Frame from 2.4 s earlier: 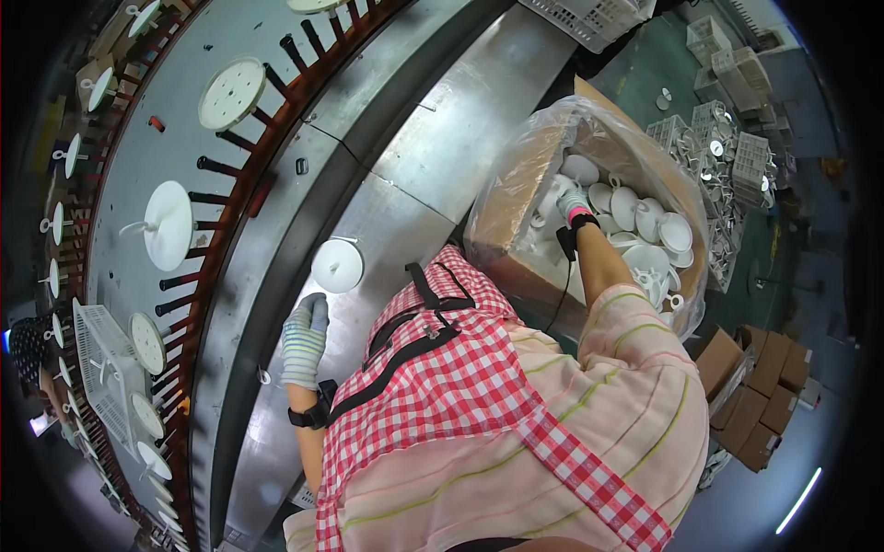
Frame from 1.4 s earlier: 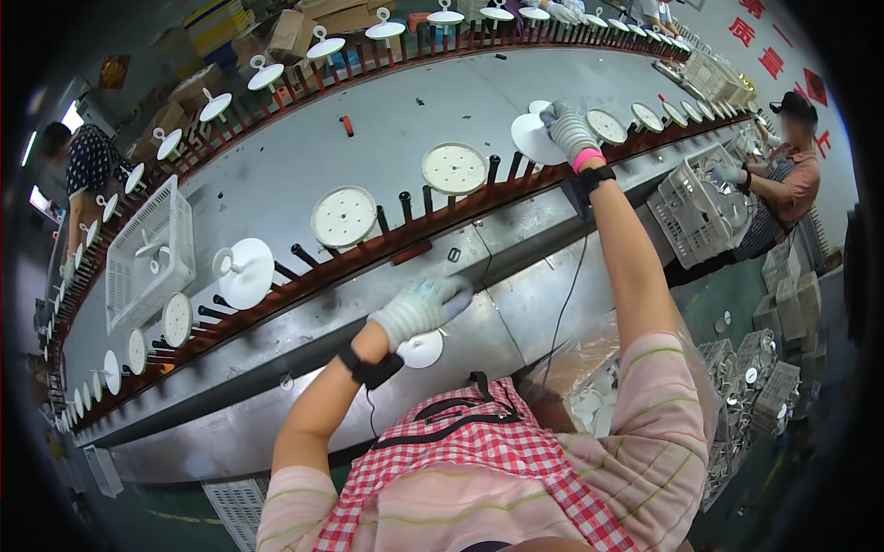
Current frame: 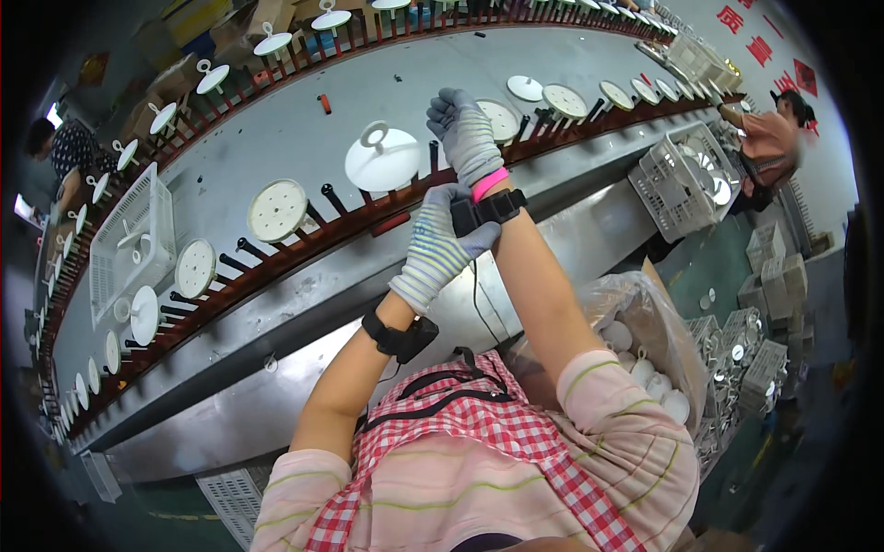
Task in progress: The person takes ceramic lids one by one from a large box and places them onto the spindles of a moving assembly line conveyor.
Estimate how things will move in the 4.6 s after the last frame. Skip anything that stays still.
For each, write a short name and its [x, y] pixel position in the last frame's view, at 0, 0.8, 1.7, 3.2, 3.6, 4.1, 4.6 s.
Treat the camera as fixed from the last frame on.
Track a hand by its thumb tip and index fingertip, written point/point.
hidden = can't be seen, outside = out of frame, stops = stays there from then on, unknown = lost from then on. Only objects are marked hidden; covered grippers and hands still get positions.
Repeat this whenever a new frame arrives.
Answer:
white lid with ring handle: hidden hidden hidden [383, 138] [354, 135] [325, 144] [173, 239]
left hand: [492, 226]/[468, 191] [499, 298]/[496, 298] [506, 297]/[507, 308] [408, 121]/[401, 123] [314, 127]/[311, 113] [281, 182]/[262, 167] [443, 269]/[449, 256]
right hand: [455, 87]/[441, 90] [462, 138]/[468, 135] [578, 338]/[582, 335] [410, 123]/[413, 116] [323, 112]/[333, 116] [606, 368]/[615, 361] [624, 406]/[631, 402]

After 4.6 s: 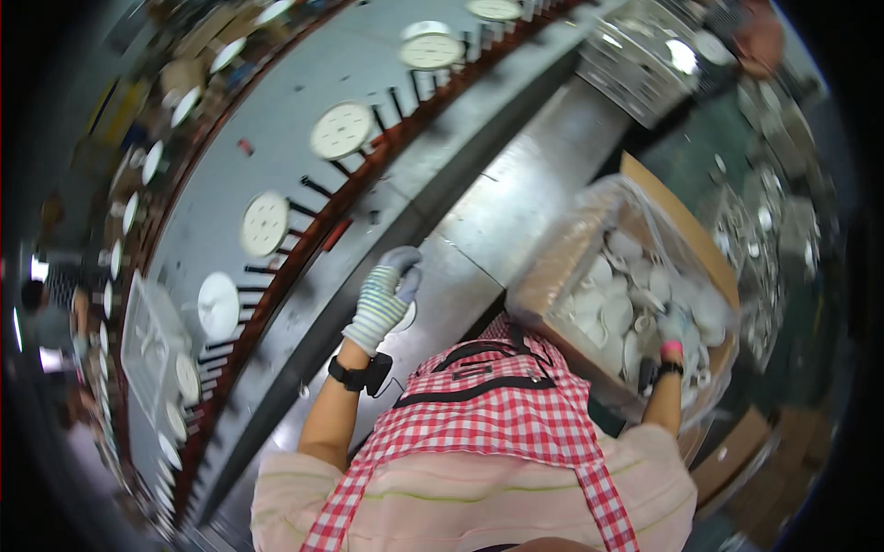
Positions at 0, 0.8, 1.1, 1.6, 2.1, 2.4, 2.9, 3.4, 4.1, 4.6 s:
white lid with ring handle: hidden [372, 126] [347, 152] [320, 189] [241, 224] [225, 246] [225, 294] [180, 447] stops
white lid with ring handle: hidden hidden hidden hidden hidden hidden [621, 264] [411, 69] [359, 139] [313, 164]
left hand: [422, 268]/[422, 253] [368, 123]/[362, 120] [335, 101]/[341, 123] [301, 165]/[293, 160] [225, 226]/[215, 221] [227, 250]/[205, 253] [214, 305]/[192, 306] [359, 138]/[347, 118] [356, 115]/[348, 107] [292, 159]/[288, 162]
right hand: [662, 312]/[669, 306] [394, 98]/[398, 77] [355, 126]/[365, 107] [313, 156]/[321, 153] [601, 241]/[600, 238] [576, 293]/[576, 287] [631, 240]/[624, 238] [419, 37]/[427, 36] [351, 92]/[361, 92] [336, 176]/[331, 160]

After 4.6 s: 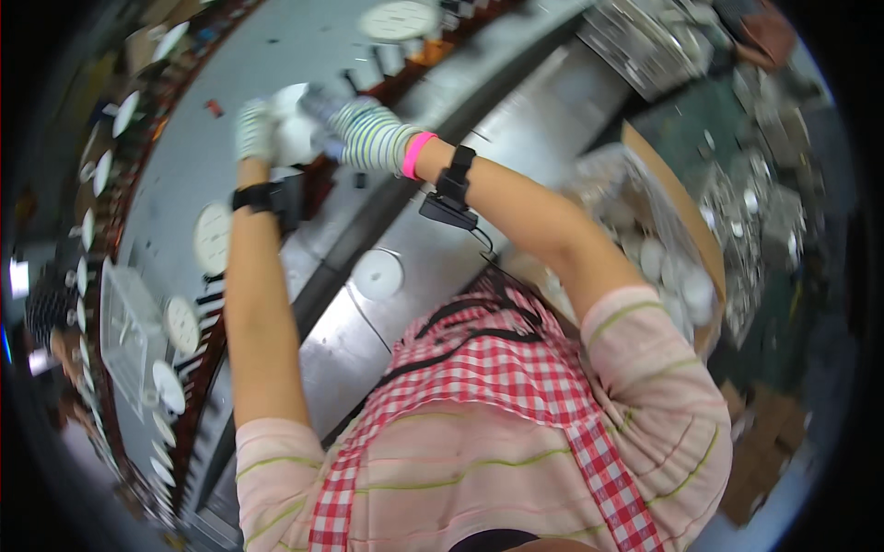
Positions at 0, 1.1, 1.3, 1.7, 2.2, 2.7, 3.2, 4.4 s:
white lid with ring handle: [293, 124] [214, 245] [209, 263] [213, 310] [179, 386] stops
white lid with ring handle: hidden [622, 262] [566, 92] [432, 15] [346, 90] [329, 105] [274, 128] [169, 402]
left hand: [266, 117]/[262, 120] [191, 245]/[188, 241] [187, 269]/[185, 267] [224, 311]/[205, 312] [338, 43]/[333, 47] [312, 71]/[297, 77] [250, 122]/[240, 111] [522, 233]/[532, 203]
right hand: [318, 137]/[313, 118] [628, 233]/[621, 236] [596, 78]/[582, 73] outside [363, 45]/[360, 34] [318, 62]/[334, 61] [604, 223]/[609, 235] [579, 229]/[574, 205]

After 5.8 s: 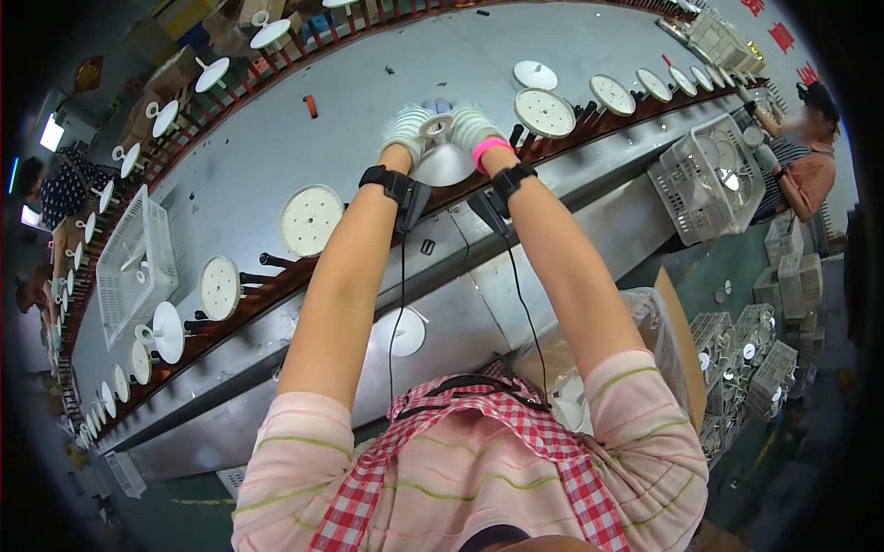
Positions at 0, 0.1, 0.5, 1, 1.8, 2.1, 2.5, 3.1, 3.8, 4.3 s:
white lid with ring handle: [442, 157] [441, 163] [370, 158] [307, 167] [151, 374] stops
white lid with ring handle: hidden hidden hidden hidden [570, 348] [555, 331] [539, 128] [411, 171] [336, 185] [310, 193]
left hand: [441, 128]/[434, 122] [428, 130]/[420, 125] [334, 139]/[334, 119] [323, 180]/[285, 162] [497, 312]/[523, 278] [471, 276]/[498, 241] [465, 263]/[457, 220] [418, 104]/[410, 126] [303, 165]/[293, 155] [283, 194]/[255, 187]
right hand: [437, 114]/[443, 107] [421, 113]/[429, 108] [462, 258]/[449, 245] [560, 392]/[561, 383] [555, 351]/[559, 305] [528, 264]/[520, 239] [527, 102]/[537, 88] [445, 127]/[450, 118] [481, 346]/[465, 335] [554, 370]/[561, 366]

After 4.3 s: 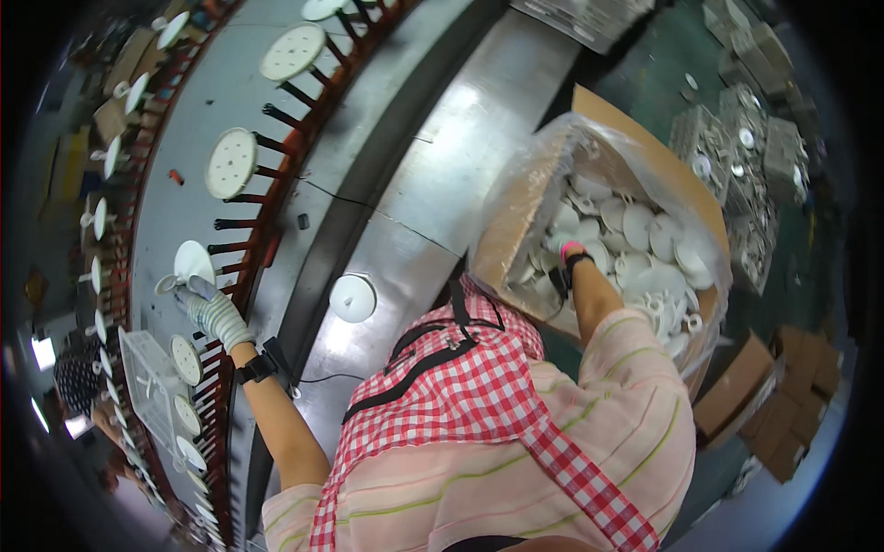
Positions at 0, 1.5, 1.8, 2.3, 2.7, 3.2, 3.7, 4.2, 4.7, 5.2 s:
white lid with ring handle: [193, 269] [183, 440] stops
white lid with ring handle: hidden [213, 180] [235, 177] [228, 206] [204, 256] [189, 299] [187, 359] [201, 454] stops
white lid with ring handle: hidden hidden hidden hidden hidden hidden hidden [570, 196] [398, 242] [274, 155]
left hand: [193, 274]/[178, 282] [249, 146]/[242, 132] [244, 111]/[250, 112] [240, 186]/[234, 182] [184, 259]/[183, 255] [166, 313]/[177, 318] [201, 365]/[197, 367] [349, 294]/[339, 273] [380, 237]/[379, 205] [236, 151]/[236, 149]
right hand: [540, 237]/[547, 228] [288, 80]/[286, 78] [270, 113]/[264, 99] [240, 164]/[254, 148] [459, 217]/[462, 234] [542, 231]/[540, 218] [544, 224]/[543, 219] [586, 185]/[587, 180] [410, 223]/[395, 198] [269, 139]/[263, 121]

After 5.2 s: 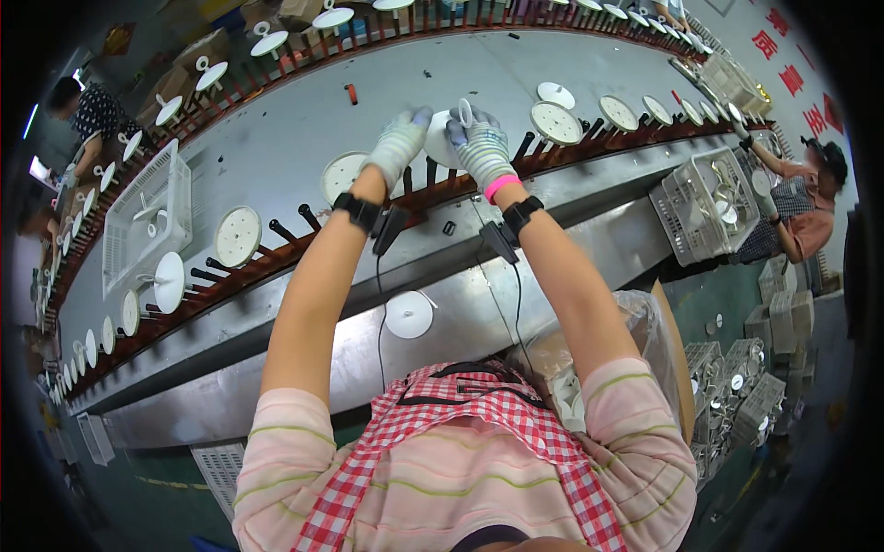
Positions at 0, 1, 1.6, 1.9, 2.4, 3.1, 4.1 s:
white lid with ring handle: [449, 138] [289, 161] [256, 183] [138, 253] stops
white lid with ring handle: hidden hidden hidden hidden [511, 212] [425, 129] [294, 143]
left hand: [425, 104]/[416, 105] [264, 154]/[256, 142] [221, 186]/[215, 187] [337, 229]/[338, 215] [485, 221]/[479, 205] [434, 95]/[430, 103] [272, 130]/[268, 129]
right hand: [453, 124]/[458, 108] [591, 292]/[581, 307] [581, 400]/[583, 400] [636, 362]/[638, 360] [514, 222]/[528, 192] [436, 117]/[442, 99] [572, 282]/[563, 306]

